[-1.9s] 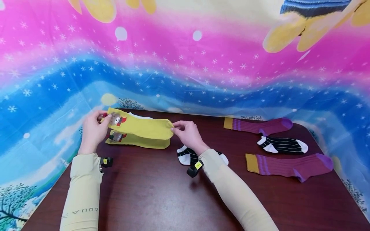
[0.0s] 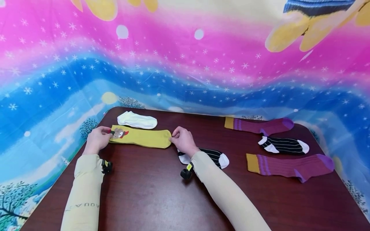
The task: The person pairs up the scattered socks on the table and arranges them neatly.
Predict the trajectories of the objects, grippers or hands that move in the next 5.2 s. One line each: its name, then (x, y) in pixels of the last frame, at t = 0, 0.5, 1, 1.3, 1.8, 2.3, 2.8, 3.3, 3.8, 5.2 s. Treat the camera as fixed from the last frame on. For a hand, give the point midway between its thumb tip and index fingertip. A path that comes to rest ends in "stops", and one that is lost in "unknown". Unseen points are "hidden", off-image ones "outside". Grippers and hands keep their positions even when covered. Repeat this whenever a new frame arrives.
left hand: (111, 132) (108, 135) (108, 135) (108, 133) (111, 116) (125, 110) (149, 112) unknown
right hand: (173, 138) (167, 141) (165, 142) (164, 142) (167, 134) (171, 127) (178, 126) unknown

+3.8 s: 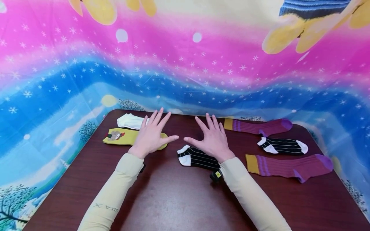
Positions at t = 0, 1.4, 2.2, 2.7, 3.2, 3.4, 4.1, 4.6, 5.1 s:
right hand: (193, 128) (213, 135) (220, 145) (223, 153) (222, 155) (222, 156) stops

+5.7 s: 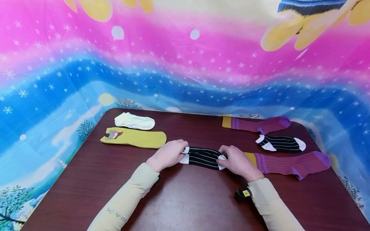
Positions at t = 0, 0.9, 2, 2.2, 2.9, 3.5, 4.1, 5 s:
black pinstriped ankle sock: (203, 158) (192, 152) (176, 142) (173, 141) (160, 131) (142, 123) (129, 139) (124, 157)
left hand: (187, 153) (174, 146) (155, 138) (153, 137) (138, 127) (121, 116) (110, 127) (106, 151)
right hand: (221, 159) (215, 157) (202, 146) (200, 144) (189, 132) (172, 124) (157, 146) (151, 164)

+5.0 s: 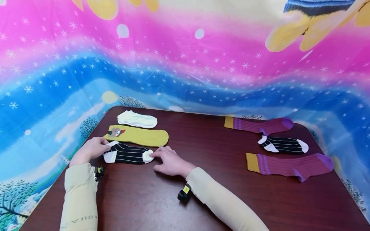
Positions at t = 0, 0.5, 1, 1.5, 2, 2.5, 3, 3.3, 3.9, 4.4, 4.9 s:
left hand: (109, 149) (109, 150) (119, 130) (137, 116) (158, 118) (175, 122) (185, 122) (189, 124) (197, 126) unknown
right hand: (153, 162) (152, 162) (160, 144) (171, 131) (181, 127) unknown

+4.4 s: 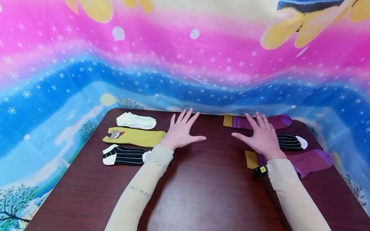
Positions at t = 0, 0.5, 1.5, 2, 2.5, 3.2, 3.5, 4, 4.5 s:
black pinstriped ankle sock: (287, 142) (287, 142) (287, 142) (282, 139) (272, 137) (260, 140) (253, 140) (243, 141) (242, 141)
right hand: (244, 124) (260, 120) (289, 126) (297, 134) (284, 138) (270, 140) (263, 140) (253, 141) (258, 138)

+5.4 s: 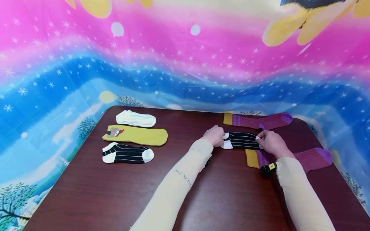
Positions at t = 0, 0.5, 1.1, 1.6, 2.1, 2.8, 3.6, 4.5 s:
black pinstriped ankle sock: (242, 141) (243, 140) (235, 131) (229, 127) (223, 126) (215, 123) (205, 120) (192, 118)
left hand: (223, 142) (226, 138) (218, 128) (211, 125) (200, 124) (194, 121) (184, 117) (170, 115)
right hand: (260, 140) (261, 139) (256, 131) (253, 126) (247, 128) (240, 127) (229, 123) (217, 121)

